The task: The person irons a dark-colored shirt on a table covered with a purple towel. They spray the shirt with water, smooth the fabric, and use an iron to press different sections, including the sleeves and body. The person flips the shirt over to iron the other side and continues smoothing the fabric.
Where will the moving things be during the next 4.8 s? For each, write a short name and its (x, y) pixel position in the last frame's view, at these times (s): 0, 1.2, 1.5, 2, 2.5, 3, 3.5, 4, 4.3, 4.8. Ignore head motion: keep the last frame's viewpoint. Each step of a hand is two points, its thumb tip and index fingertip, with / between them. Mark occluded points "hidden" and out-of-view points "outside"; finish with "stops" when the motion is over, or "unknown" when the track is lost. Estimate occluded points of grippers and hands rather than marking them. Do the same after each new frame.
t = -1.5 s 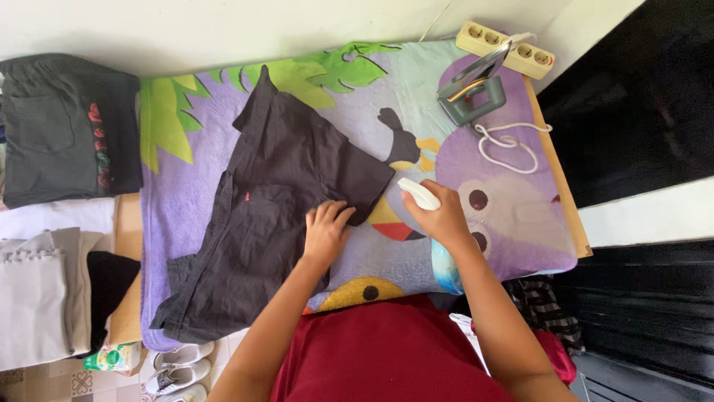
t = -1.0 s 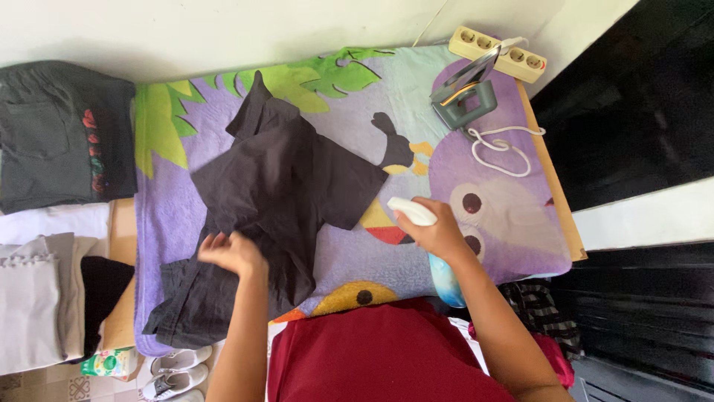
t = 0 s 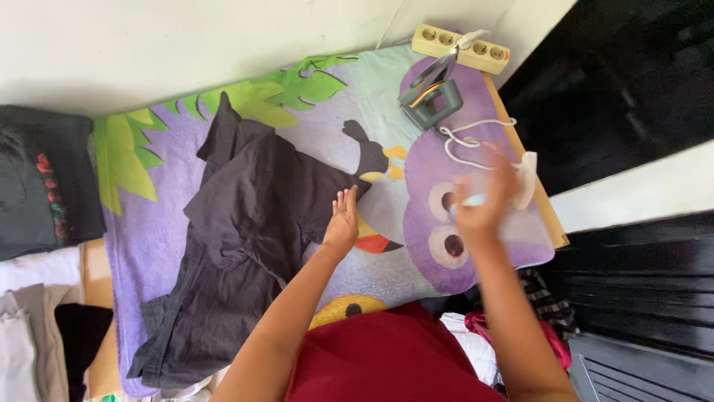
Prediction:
dark short-sleeved shirt: (240, 234) (240, 234) (240, 234) (245, 238) (239, 232) (231, 234) (232, 238) (228, 238) stops
gray corded clothes iron: (432, 96) (432, 96) (432, 97) (333, 210) (325, 206) (295, 205) (290, 194) (291, 196) (294, 219) (314, 202)
left hand: (348, 220)/(352, 189) (307, 168)/(300, 141) (307, 198)/(304, 171) (298, 259)/(293, 253) (273, 265)/(270, 256) (259, 254)/(258, 247) (249, 247)/(250, 240) stops
right hand: (461, 179)/(471, 163) (378, 165)/(379, 169) (437, 102)/(448, 99) (309, 198)/(328, 188) (303, 185)/(322, 181) (275, 179)/(294, 180) (273, 170)/(290, 172) (273, 172)/(291, 174) (275, 201)/(295, 199) (291, 186)/(311, 181)

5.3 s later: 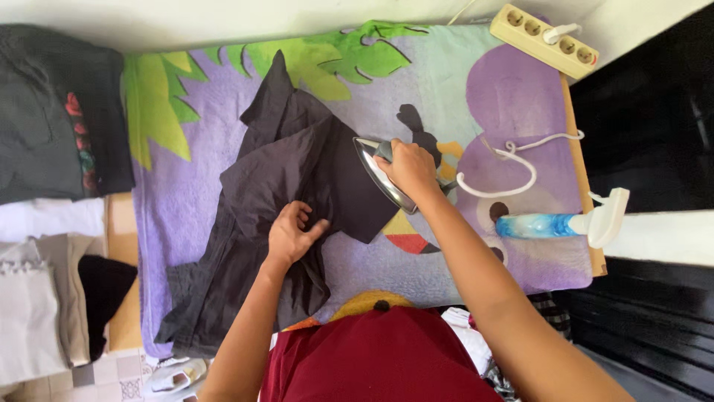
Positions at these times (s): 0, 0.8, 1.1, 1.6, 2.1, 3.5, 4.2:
dark short-sleeved shirt: (277, 201) (276, 206) (273, 206) (268, 206) (265, 205) (281, 206) (293, 208)
gray corded clothes iron: (396, 174) (361, 220) (356, 211) (350, 174) (346, 170) (477, 102) (491, 104)
left hand: (322, 225)/(308, 214) (318, 245)/(310, 239) (313, 240)/(306, 233) (305, 239)/(301, 231) (297, 237)/(296, 229) (252, 207)/(244, 204) (408, 208)/(404, 183)
right hand: (374, 159)/(394, 155) (344, 195)/(364, 191) (341, 186)/(360, 185) (336, 147)/(353, 146) (335, 136)/(351, 138) (473, 94)/(492, 92) (499, 107)/(504, 109)

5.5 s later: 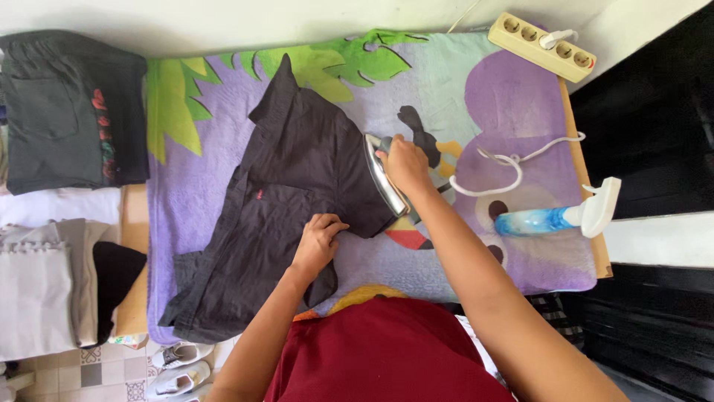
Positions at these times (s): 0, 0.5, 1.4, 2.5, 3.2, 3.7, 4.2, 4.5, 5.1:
gray corded clothes iron: (395, 176) (339, 192) (307, 167) (300, 169) (326, 183) (343, 168) (327, 146) (325, 177) (361, 185)
left hand: (334, 241)/(345, 226) (304, 241)/(309, 228) (276, 214)/(263, 183) (270, 207)/(261, 180) (269, 208)/(259, 180) (271, 210)/(261, 181) (275, 210)/(265, 182) stops
right hand: (375, 154)/(395, 150) (342, 164)/(360, 165) (330, 141)/(348, 145) (328, 153)/(347, 154) (358, 168)/(378, 172) (365, 159)/(387, 161) (338, 136)/(355, 138) (335, 168)/(355, 164) (361, 178)/(380, 171)

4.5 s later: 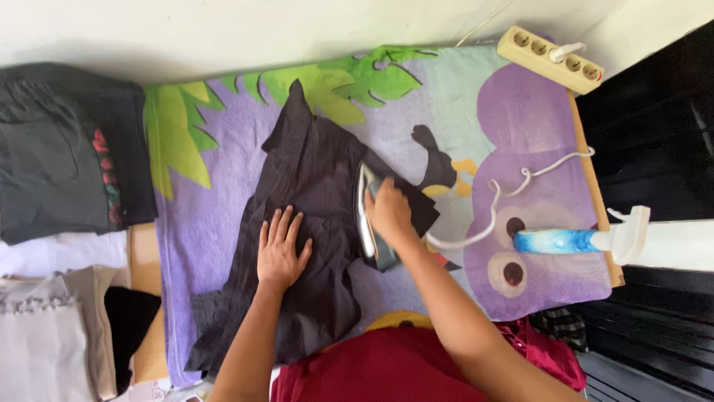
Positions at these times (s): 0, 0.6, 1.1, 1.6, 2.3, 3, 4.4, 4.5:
dark short-sleeved shirt: (301, 226) (301, 226) (301, 226) (314, 224) (318, 79) (324, 183) stops
blue and white spray bottle: (582, 240) (582, 240) (582, 240) (582, 240) (582, 240) (582, 240) (550, 226) (523, 235)
gray corded clothes iron: (378, 217) (422, 228) (543, 126) (561, 133) stops
left hand: (309, 242)/(299, 213) (312, 243)/(302, 214) (320, 228)/(309, 208) (305, 193)/(267, 187) (230, 89)/(232, 69) (337, 248)/(295, 217) (428, 231)/(420, 182) (426, 256)/(429, 213)
right hand: (367, 193)/(386, 188) (397, 205)/(416, 197) (522, 131)/(536, 126) (437, 199)/(449, 191) (520, 67)/(539, 63) (443, 178)/(448, 169) (571, 194)/(588, 181) (526, 204)/(533, 191)

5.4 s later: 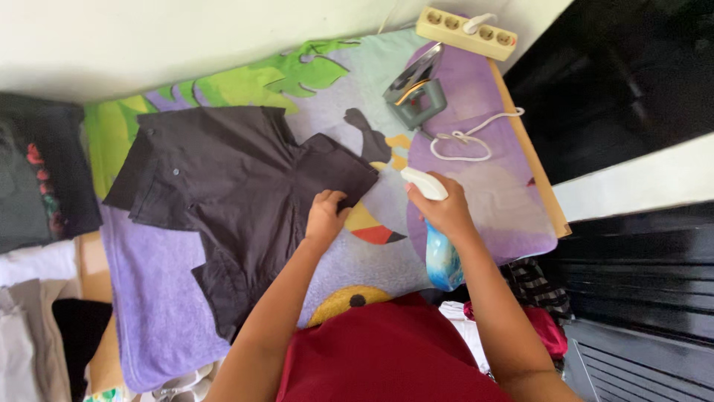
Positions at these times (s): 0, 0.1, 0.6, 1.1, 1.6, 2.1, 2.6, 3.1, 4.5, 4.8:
dark short-sleeved shirt: (240, 195) (239, 197) (247, 201) (243, 200) (243, 200) (243, 200) (227, 199) (224, 195) (231, 212) (226, 215)
blue and white spray bottle: (437, 232) (439, 238) (426, 235) (494, 193) (512, 185) stops
gray corded clothes iron: (416, 95) (416, 95) (416, 95) (416, 95) (419, 94) (376, 173) (336, 177) (339, 180) (324, 193) (319, 217)
left hand: (347, 209)/(344, 198) (343, 203)/(341, 197) (163, 212)/(146, 210) (327, 211)/(321, 182) (328, 233)/(322, 210) (325, 251)/(319, 240) (316, 252)/(309, 246) (293, 194)/(291, 183) (287, 263)/(282, 251) (276, 268)/(270, 257)
right hand: (407, 186)/(409, 186) (408, 194)/(411, 191) (394, 197)/(399, 199) (493, 173)/(515, 150) (425, 121)/(452, 97) (358, 164)/(375, 154) (318, 170)/(333, 163) (325, 173)/(342, 164) (304, 172)/(321, 160) (306, 199)/(325, 186)

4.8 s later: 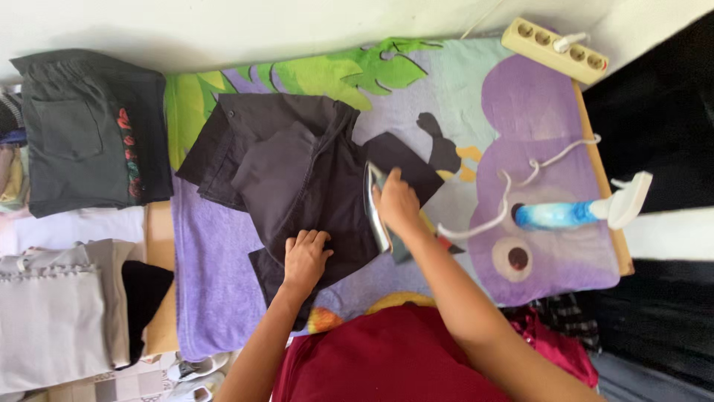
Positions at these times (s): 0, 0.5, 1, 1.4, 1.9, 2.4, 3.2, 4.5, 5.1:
dark short-sleeved shirt: (303, 190) (288, 191) (293, 189) (294, 189) (301, 187) (299, 187) (329, 184) (313, 180) (312, 176)
gray corded clothes iron: (388, 210) (377, 228) (378, 231) (382, 180) (402, 168) (406, 169) (519, 114) (446, 213) (420, 178)
left hand: (331, 251)/(328, 239) (317, 253)/(317, 240) (313, 247)/(319, 233) (316, 244)/(322, 231) (322, 241)/(326, 232) (275, 223)/(253, 216) (322, 172)/(324, 178) (380, 150)/(374, 145) (367, 161)/(366, 141)
right hand: (374, 189)/(395, 180) (364, 205)/(383, 201) (366, 211)/(385, 209) (369, 156)/(387, 149) (386, 149)/(401, 137) (388, 152)/(404, 143) (525, 109)/(543, 106) (426, 199)/(444, 187) (400, 167)/(415, 159)

